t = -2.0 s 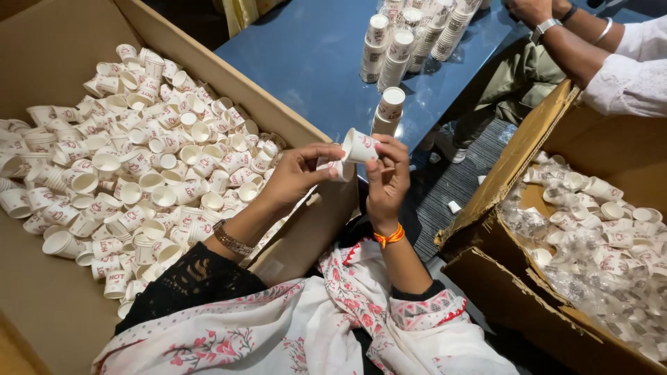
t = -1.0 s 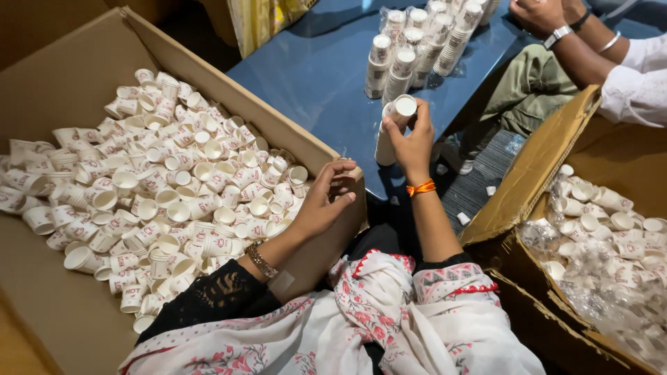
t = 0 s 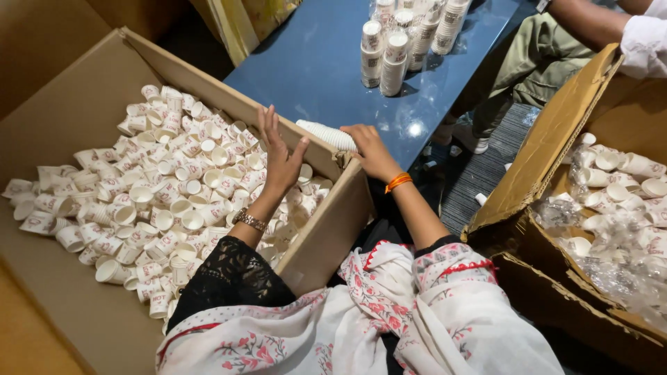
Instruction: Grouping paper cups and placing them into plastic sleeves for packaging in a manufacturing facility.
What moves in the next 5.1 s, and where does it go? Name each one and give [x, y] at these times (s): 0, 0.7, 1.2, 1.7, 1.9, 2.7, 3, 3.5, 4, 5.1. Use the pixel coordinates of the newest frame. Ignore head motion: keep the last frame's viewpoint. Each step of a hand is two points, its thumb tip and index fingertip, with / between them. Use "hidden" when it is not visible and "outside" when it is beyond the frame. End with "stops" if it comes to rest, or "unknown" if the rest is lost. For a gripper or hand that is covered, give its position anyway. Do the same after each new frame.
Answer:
tall stack of paper cups: [328, 136] [378, 113] [382, 123] [392, 121] stops
white printed paper cup: [306, 127] [376, 97] [377, 102] [393, 100] stops
clear plastic sleeve: hidden hidden [559, 212] [575, 179] [583, 163] [456, 195] [464, 189] [463, 191] [434, 252] [429, 254]
left hand: [307, 140]/[274, 108] [378, 127]/[368, 94] [381, 133]/[363, 87] [447, 207]/[464, 171] [446, 206]/[452, 168] [436, 208]/[429, 209] [435, 208]/[426, 199] [427, 189]/[417, 201] [443, 210]/[443, 211] [443, 216]/[443, 220]
right hand: [351, 155]/[342, 128] [378, 145]/[396, 112] [555, 227]/[557, 196] [530, 222]/[527, 219] [599, 170]/[597, 160] [481, 195]/[473, 182] [494, 183]/[488, 182] [499, 186]/[484, 181] [464, 213]/[453, 175] [456, 222]/[462, 220]

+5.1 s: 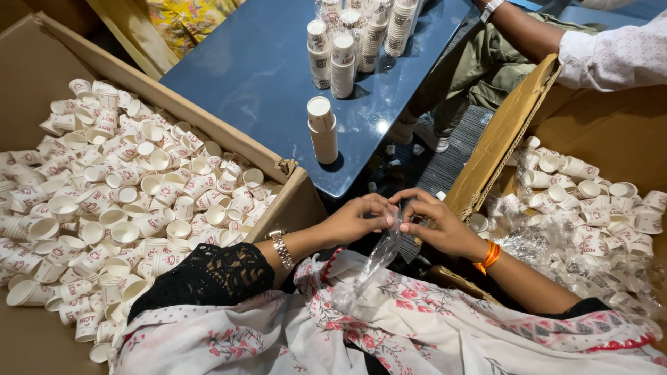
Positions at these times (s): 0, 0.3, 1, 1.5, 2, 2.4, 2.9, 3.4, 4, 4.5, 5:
tall stack of paper cups: [323, 131] [323, 131] [323, 131] [323, 131] [323, 131] [323, 131] [352, 131] [397, 181] [434, 208] [431, 215] [413, 261]
white printed paper cup: [319, 110] [319, 110] [319, 110] [319, 110] [319, 110] [319, 110] [351, 111] hidden hidden hidden hidden
clear plastic sleeve: [375, 262] [398, 238] [384, 216] [341, 66] [346, 71] [347, 90] [346, 115] [402, 183] [428, 220] [423, 225] [404, 264]
left hand: [390, 223]/[391, 226] [377, 200]/[381, 202] [373, 170]/[380, 173] [321, 93]/[326, 98] [324, 101]/[327, 108] [326, 115]/[326, 123] [333, 139]/[332, 139] [365, 153]/[373, 162] [391, 184]/[384, 181] [385, 170]/[381, 173] [393, 185]/[389, 192]
right hand: [401, 230]/[408, 227] [409, 217]/[409, 219] [413, 183]/[408, 185] [355, 106]/[353, 102] [354, 111]/[352, 108] [359, 127]/[355, 125] [366, 139]/[358, 136] [388, 176]/[394, 158] [413, 169]/[410, 168] [412, 172]/[414, 166] [403, 190]/[402, 184]

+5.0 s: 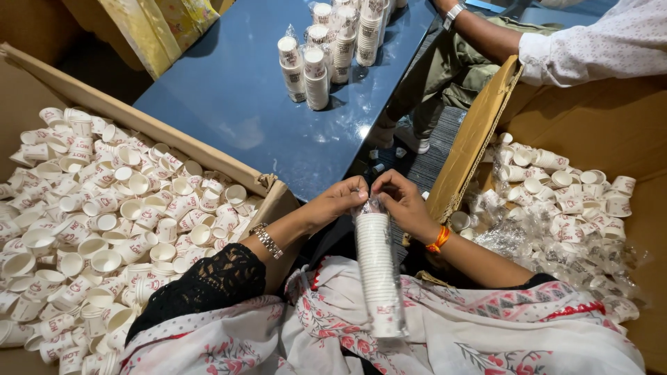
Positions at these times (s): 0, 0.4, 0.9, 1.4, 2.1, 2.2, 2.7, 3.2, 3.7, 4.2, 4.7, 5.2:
tall stack of paper cups: [378, 273] [373, 238] [364, 222] [357, 232] [362, 80] [360, 74] [348, 78] stops
clear plastic sleeve: [378, 273] [376, 236] [367, 222] [360, 235] [363, 80] [360, 74] [348, 78] stops
left hand: [367, 193]/[364, 200] [381, 209]/[374, 204] [356, 180]/[350, 182] [365, 187]/[360, 185] [345, 163]/[349, 159] [352, 163]/[353, 159] [368, 180]/[364, 172] [326, 179]/[325, 165] [253, 227]/[249, 213] [240, 262]/[243, 233] [229, 259]/[226, 245] [210, 216]/[214, 218]
right hand: [378, 197]/[376, 191] [382, 193]/[386, 188] [359, 210]/[361, 183] [369, 194]/[370, 176] [358, 109]/[370, 89] [349, 100]/[369, 90] [418, 145]/[420, 129] [479, 195]/[484, 189] [238, 212]/[234, 204] [201, 231]/[200, 218] [209, 241]/[208, 221] [208, 226]/[195, 200]

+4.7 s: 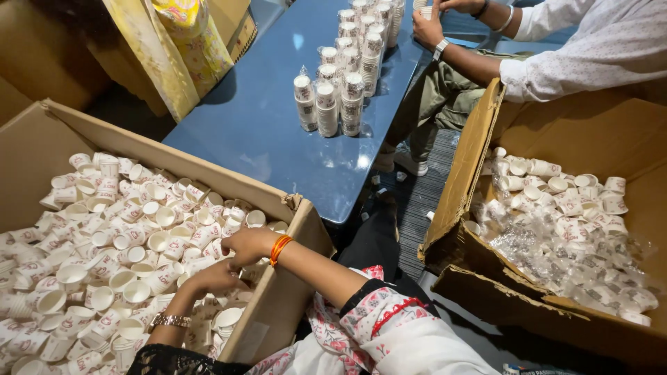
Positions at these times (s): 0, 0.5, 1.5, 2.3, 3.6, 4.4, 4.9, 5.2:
short stack of paper cups: hidden hidden [221, 231] [197, 236] [224, 242] [224, 250] stops
left hand: [248, 289]/[243, 276] [228, 247]/[232, 249] [204, 226]/[199, 227] [182, 243]/[195, 237] [208, 239]/[198, 233] [251, 283]/[241, 275] [246, 274]/[238, 270] [179, 249]/[194, 245]
right hand: [231, 270]/[227, 251] [229, 256]/[215, 232] [217, 249]/[222, 228] [195, 247]/[204, 249] [235, 249]/[219, 234] [230, 259]/[217, 241] [236, 265]/[221, 245] [244, 255]/[228, 238]

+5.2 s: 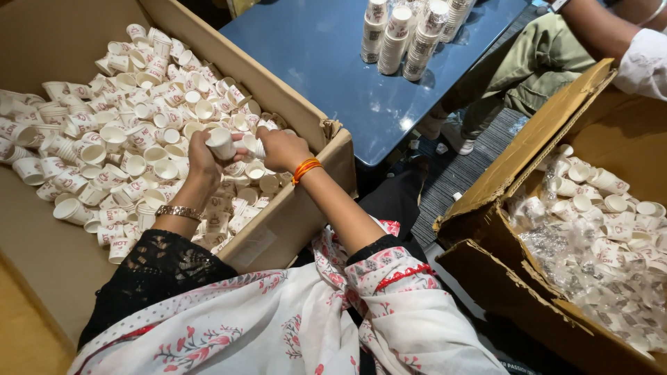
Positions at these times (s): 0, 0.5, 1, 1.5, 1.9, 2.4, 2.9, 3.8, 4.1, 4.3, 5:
white printed paper cup: [221, 144] [239, 149] hidden hidden hidden hidden hidden hidden hidden hidden hidden
white printed paper cup: hidden hidden hidden hidden [255, 166] [240, 150] hidden hidden hidden hidden hidden
left hand: [212, 131]/[227, 132] [239, 152]/[245, 141] [269, 171]/[269, 175] [282, 204]/[283, 185] [263, 177]/[253, 153] [238, 162]/[235, 149] [256, 168]/[249, 147] [259, 201]/[259, 189] [265, 204]/[267, 190] [263, 205]/[267, 189] [265, 211]/[267, 191]
right hand: [273, 157]/[262, 136] [251, 168]/[225, 129] [259, 149]/[252, 129] [260, 176]/[253, 143] [267, 165]/[264, 140] [264, 169]/[252, 134] [262, 170]/[251, 140] [254, 167]/[264, 146] stops

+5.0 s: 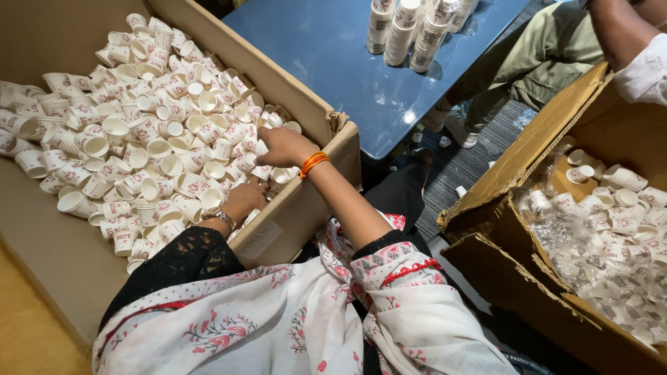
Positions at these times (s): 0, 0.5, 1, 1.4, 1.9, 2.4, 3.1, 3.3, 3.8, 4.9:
short stack of paper cups: [261, 148] [251, 141] [243, 136] [246, 154] [249, 151] [246, 150] [246, 136] [247, 140] [254, 136] [244, 164]
white printed paper cup: hidden [242, 151] [233, 136] hidden hidden hidden hidden hidden hidden hidden
white printed paper cup: hidden hidden hidden hidden hidden [227, 128] [240, 133] hidden hidden hidden
bunch of white paper cups: hidden hidden hidden hidden hidden hidden hidden hidden [245, 175] [193, 177]
left hand: [266, 207]/[268, 186] [250, 164]/[242, 140] [230, 153]/[232, 124] [240, 176]/[246, 135] [250, 171]/[247, 114] [221, 112]/[225, 106] [226, 124]/[239, 123] [264, 203]/[253, 191] [251, 182]/[254, 177] [199, 174]/[221, 172]
right hand: [258, 162]/[264, 140] [248, 137]/[253, 112] [244, 144]/[245, 122] [246, 160]/[238, 138] [250, 161]/[245, 134] [247, 163]/[239, 135] [245, 153]/[236, 116] [250, 157]/[239, 122] [266, 152]/[252, 120] [259, 186]/[227, 152]

